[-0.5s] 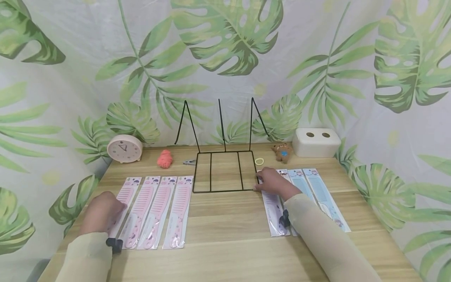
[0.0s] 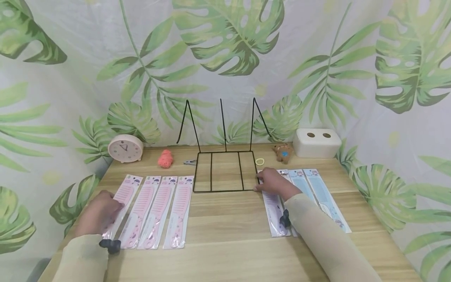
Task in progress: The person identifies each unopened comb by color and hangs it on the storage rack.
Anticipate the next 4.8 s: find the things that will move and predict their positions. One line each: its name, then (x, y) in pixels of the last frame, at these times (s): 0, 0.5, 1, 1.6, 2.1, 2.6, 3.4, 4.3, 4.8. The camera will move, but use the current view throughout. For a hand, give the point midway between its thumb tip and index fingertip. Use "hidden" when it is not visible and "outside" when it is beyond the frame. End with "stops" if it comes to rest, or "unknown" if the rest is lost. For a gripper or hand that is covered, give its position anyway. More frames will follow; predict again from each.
pink comb in plastic packet: hidden (114, 185) (151, 171) (162, 170) (179, 151) (187, 137) (192, 131) stops

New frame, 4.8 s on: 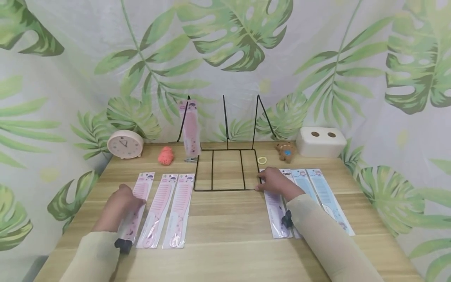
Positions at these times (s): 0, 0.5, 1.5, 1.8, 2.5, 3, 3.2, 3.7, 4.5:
pink comb in plastic packet: (137, 207) (130, 203) (162, 171) (168, 169) (171, 167) (180, 155) (185, 147) (189, 137) (191, 131)
left hand: (126, 196) (120, 188) (149, 169) (155, 167) (158, 163) (165, 149) (171, 142) (176, 136) (178, 135)

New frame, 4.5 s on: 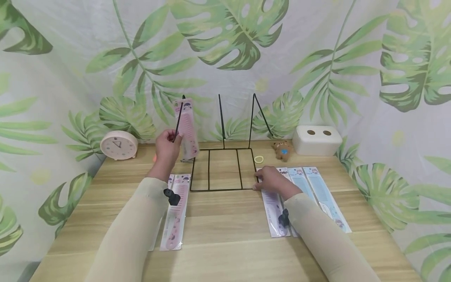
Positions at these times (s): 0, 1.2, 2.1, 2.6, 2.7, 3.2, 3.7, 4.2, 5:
pink comb in plastic packet: hidden (152, 213) (146, 210) (139, 198) (143, 194) (158, 181) (165, 174) (169, 171) (180, 144)
left hand: (174, 135) (149, 200) (137, 194) (130, 185) (132, 184) (148, 177) (155, 170) (156, 166) (164, 139)

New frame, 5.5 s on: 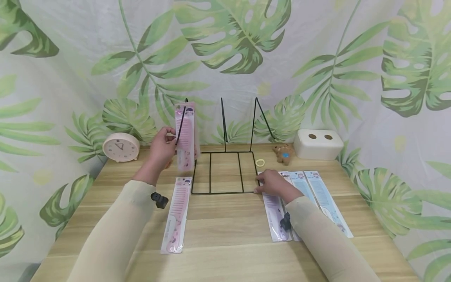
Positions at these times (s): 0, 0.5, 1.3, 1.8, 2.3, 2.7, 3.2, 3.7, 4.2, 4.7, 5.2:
pink comb in plastic packet: (177, 214) (177, 214) (177, 214) (178, 214) (168, 213) (161, 210) (167, 216) (165, 215) (160, 208) (167, 180) (178, 176)
left hand: (169, 137) (173, 139) (176, 163) (178, 198) (164, 201) (158, 202) (153, 204) (161, 209) (154, 191) (154, 172) (167, 169)

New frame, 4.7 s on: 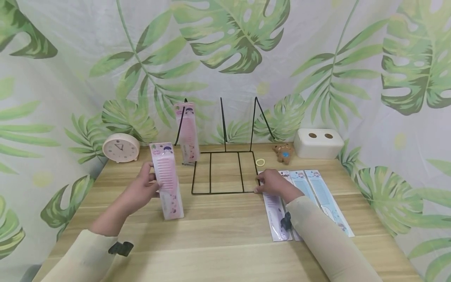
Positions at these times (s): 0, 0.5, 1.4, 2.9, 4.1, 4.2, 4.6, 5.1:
pink comb in plastic packet: (167, 180) (177, 176) (186, 157) (187, 136) stops
left hand: (154, 172) (167, 170) (169, 152) (172, 140) (189, 186) stops

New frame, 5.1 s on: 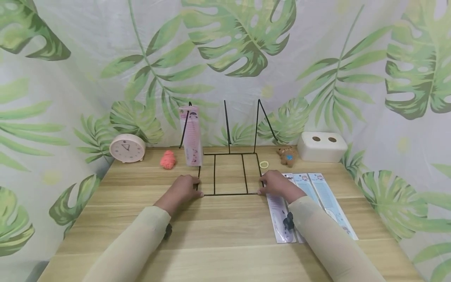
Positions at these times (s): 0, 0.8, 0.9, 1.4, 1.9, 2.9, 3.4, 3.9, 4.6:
blue comb in plastic packet: (331, 204) (331, 204) (329, 205) (330, 204) (339, 177) (239, 173) (237, 171) (233, 150) (224, 134)
right hand: (250, 188) (312, 186) (317, 190) (320, 189) (334, 162) (236, 167) (233, 164) (228, 140) (224, 132)

